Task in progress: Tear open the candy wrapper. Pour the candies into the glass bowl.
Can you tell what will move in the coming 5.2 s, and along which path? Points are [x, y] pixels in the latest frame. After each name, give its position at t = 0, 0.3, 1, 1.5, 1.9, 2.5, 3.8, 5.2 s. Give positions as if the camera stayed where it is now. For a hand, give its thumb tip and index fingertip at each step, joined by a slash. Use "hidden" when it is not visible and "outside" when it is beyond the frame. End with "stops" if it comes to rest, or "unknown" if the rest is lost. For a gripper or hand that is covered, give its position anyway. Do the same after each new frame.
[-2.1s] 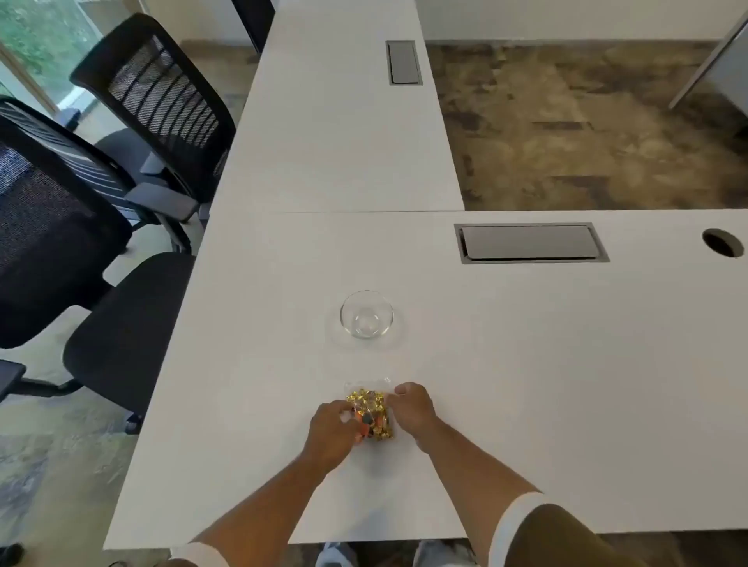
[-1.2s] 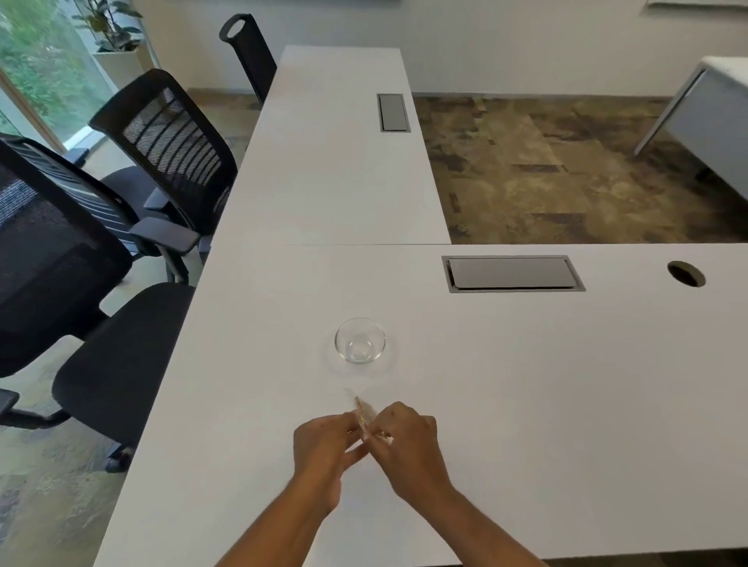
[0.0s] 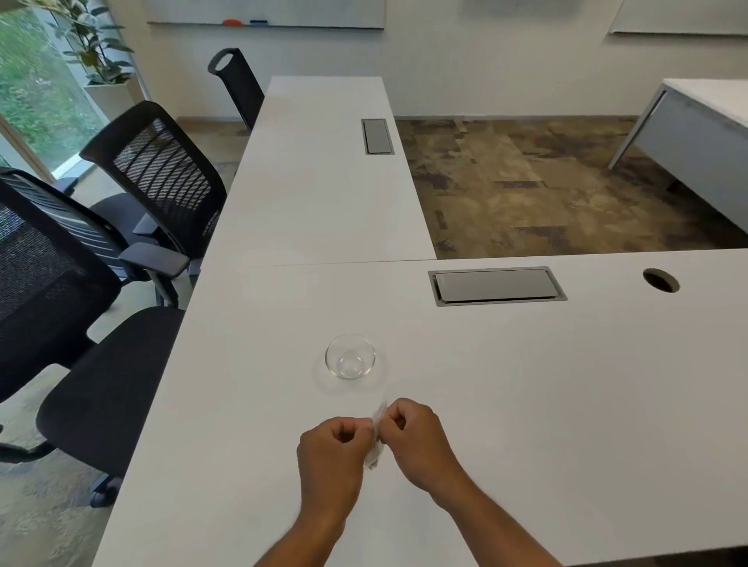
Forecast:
clear plastic candy wrapper: [375, 436] [374, 436] [374, 414] [374, 398] [358, 381] [351, 373] [352, 365] [357, 353]
bunch of gold and orange candies: hidden [374, 430] [371, 411] [374, 409] [359, 389] [352, 379] [349, 359] [349, 359]
left hand: [367, 428]/[377, 438] [358, 422]/[364, 427] [350, 402]/[358, 405] [331, 376]/[343, 382] [338, 392]/[357, 396] [337, 387]/[344, 382] [331, 383]/[329, 369] [345, 360]/[349, 364]
right hand: [383, 422]/[390, 436] [385, 424]/[394, 435] [351, 457]/[374, 393] [366, 434]/[368, 396] [355, 403]/[357, 390] [362, 387]/[355, 382] [369, 369]/[366, 357] [373, 345]/[368, 355]

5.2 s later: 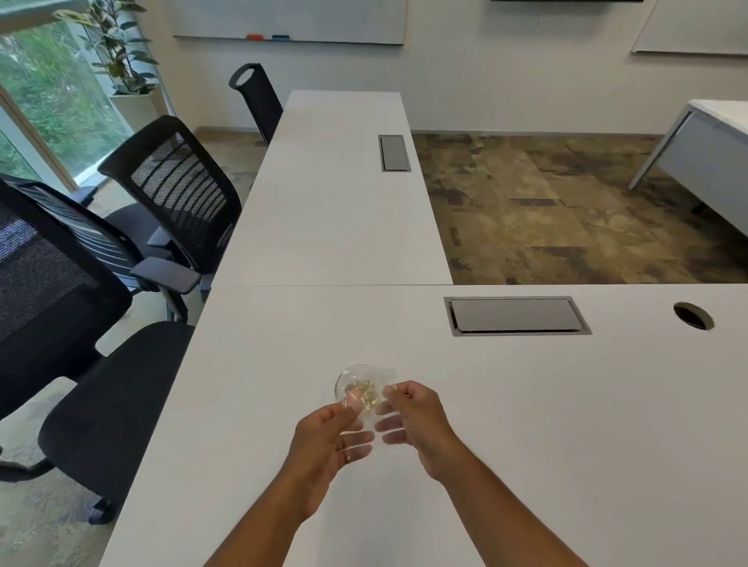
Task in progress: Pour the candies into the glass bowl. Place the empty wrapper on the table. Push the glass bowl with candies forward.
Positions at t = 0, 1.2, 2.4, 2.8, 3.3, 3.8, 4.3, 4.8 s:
clear plastic candy wrapper: [370, 395] [380, 447] [357, 495] [359, 497] [358, 496] [358, 496] [358, 496] hidden
bunch of gold and orange candies: [361, 393] [361, 393] [361, 393] [361, 393] [361, 393] [360, 393] [386, 394] [480, 406]
small glass bowl: [360, 387] [360, 387] [360, 387] [360, 387] [360, 387] [362, 390] [385, 390] [479, 402]
left hand: [358, 405]/[362, 407] [346, 423]/[365, 437] [334, 505]/[338, 507] [327, 502]/[317, 502] [326, 415]/[332, 421] [342, 402]/[353, 395] [371, 399]/[379, 386] [464, 412]/[470, 407]
right hand: [388, 388]/[382, 399] [409, 398]/[405, 425] [387, 495]/[375, 492] [396, 502]/[404, 490] [395, 410]/[395, 415] [383, 395]/[382, 399] [403, 397]/[398, 389] [504, 423]/[507, 417]

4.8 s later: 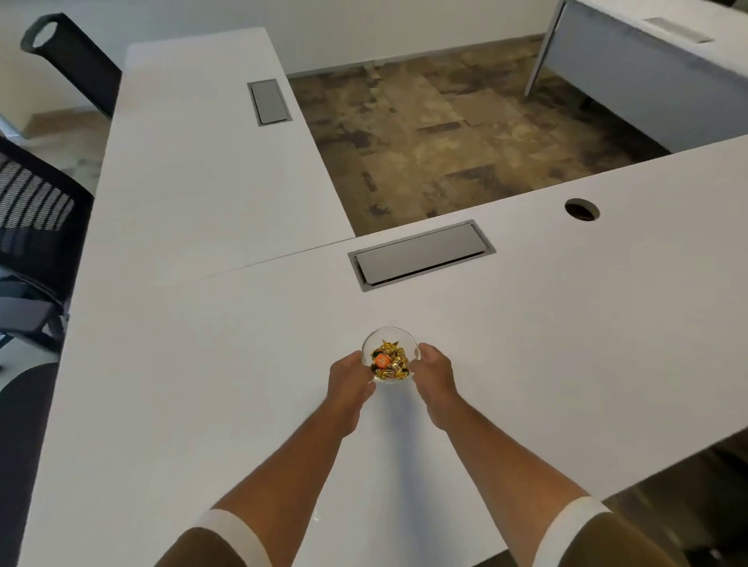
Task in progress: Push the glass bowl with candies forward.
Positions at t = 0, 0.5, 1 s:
bunch of gold and orange candies: [389, 361] [460, 355] [471, 354]
small glass bowl: [390, 355] [460, 350] [471, 349]
left hand: [374, 372]/[381, 365] [438, 367]/[452, 355] [446, 369]/[467, 354]
right hand: [415, 370]/[413, 365] [483, 367]/[477, 356] [493, 365]/[488, 352]

